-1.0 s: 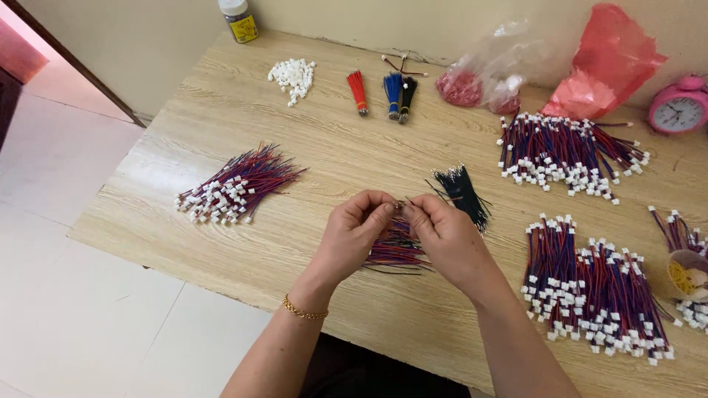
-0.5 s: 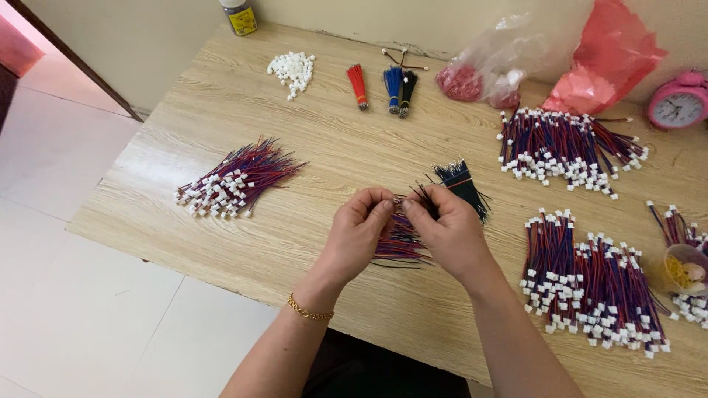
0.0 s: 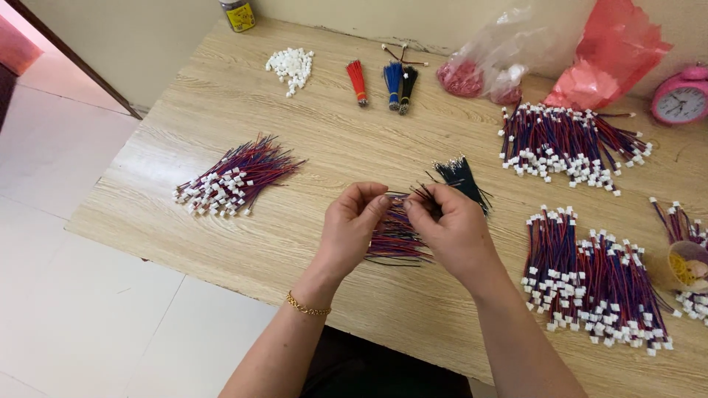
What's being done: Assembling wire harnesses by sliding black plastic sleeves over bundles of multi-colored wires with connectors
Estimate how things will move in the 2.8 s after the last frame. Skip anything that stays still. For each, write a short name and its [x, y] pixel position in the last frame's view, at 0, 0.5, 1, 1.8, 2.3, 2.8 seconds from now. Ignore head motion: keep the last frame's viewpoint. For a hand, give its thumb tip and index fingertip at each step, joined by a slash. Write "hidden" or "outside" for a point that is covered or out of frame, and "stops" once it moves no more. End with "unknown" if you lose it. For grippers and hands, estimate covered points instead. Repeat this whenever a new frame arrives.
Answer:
small bunch of black wires: [427, 200] [422, 204] [421, 204] [418, 203] [453, 188] hidden
left hand: [385, 200]/[385, 194] [387, 199]/[393, 198] [389, 201]/[394, 201] [391, 202]/[395, 202] [367, 197]/[366, 195] [322, 215]/[323, 204]
right hand: [408, 205]/[410, 205] [404, 206]/[410, 209] [405, 205]/[412, 210] [400, 202]/[405, 204] [436, 186]/[435, 184] [381, 261]/[392, 191]

